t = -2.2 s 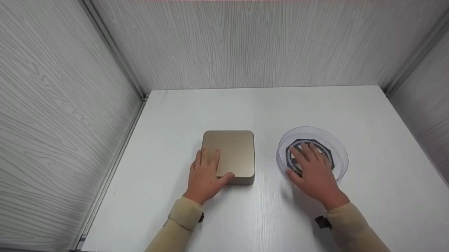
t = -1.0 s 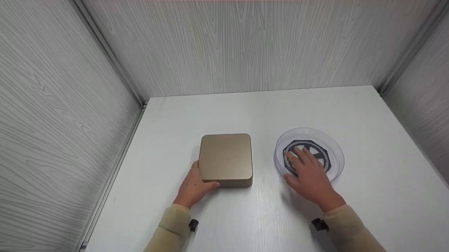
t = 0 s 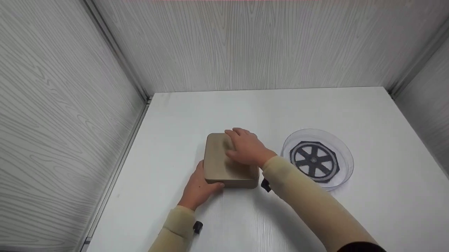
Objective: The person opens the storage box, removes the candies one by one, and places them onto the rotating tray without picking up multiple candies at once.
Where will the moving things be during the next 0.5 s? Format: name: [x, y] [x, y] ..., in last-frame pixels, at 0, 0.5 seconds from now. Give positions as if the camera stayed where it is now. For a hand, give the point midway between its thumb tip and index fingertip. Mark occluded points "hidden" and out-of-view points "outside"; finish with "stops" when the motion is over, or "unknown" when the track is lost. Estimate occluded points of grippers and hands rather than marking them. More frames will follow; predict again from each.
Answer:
right hand: [224, 138] [212, 138]

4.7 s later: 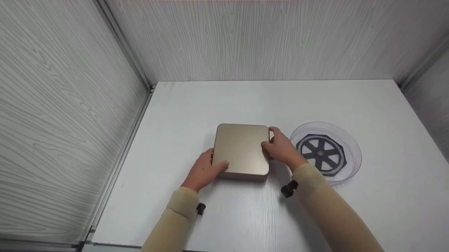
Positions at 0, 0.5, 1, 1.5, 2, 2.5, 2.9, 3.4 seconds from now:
gold square tin lid: [241, 149] [243, 148] [232, 147] [200, 151] [180, 154] [171, 158] [174, 164] [175, 165]
left hand: [217, 152] [215, 144] [204, 145] [173, 147] [154, 151] [156, 154] [161, 157] [163, 160]
right hand: [263, 132] [267, 139] [254, 135] [216, 140] [189, 151] [178, 161] [180, 175] [182, 176]

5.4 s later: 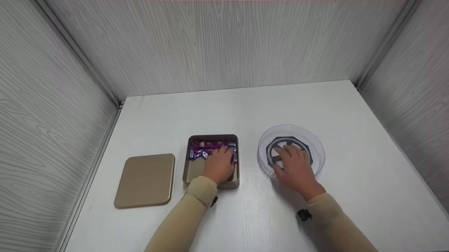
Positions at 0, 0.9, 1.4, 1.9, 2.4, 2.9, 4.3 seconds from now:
purple wrapped candy: hidden [227, 155] [228, 151] [240, 153] [248, 157] [251, 160] [281, 160]
left hand: [229, 152] [223, 148] [226, 145] [237, 147] [244, 151] [247, 152] [228, 155]
right hand: [273, 154] [270, 154] [265, 152] [256, 151] [248, 155] [247, 156] [282, 155]

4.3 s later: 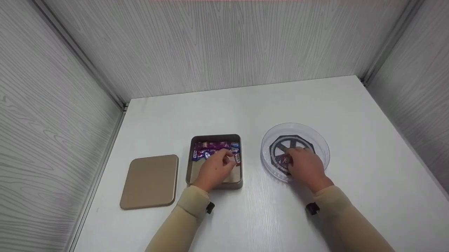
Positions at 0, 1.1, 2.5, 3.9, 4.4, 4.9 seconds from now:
purple wrapped candy: hidden [226, 165] [240, 155] [254, 164] [281, 156] [289, 155]
left hand: [231, 155] [221, 161] [239, 153] [252, 157] [244, 158] [238, 157]
right hand: [286, 154] [281, 154] [254, 158] [249, 163] [277, 152] [288, 151]

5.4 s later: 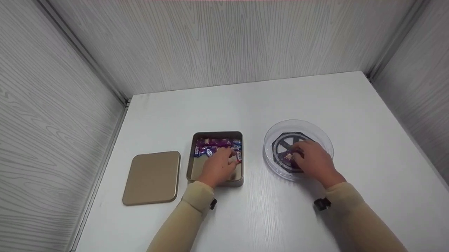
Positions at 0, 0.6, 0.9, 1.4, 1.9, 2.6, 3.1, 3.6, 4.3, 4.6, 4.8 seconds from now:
purple wrapped candy: [292, 152] [294, 151] [295, 153] hidden hidden [301, 157] [301, 157] hidden hidden hidden hidden
dark red wrapped candy: [239, 157] hidden hidden hidden [239, 156] [246, 161] [255, 163] [279, 159] [293, 155] stops
left hand: [233, 154] [237, 152] [238, 148] [238, 153] [236, 155] [241, 151] [247, 153] [249, 155] [237, 153] [228, 151] [221, 151]
right hand: [290, 148] [294, 150] [295, 151] [292, 152] [279, 155] [250, 158] [250, 159] [276, 156] [292, 151] stops

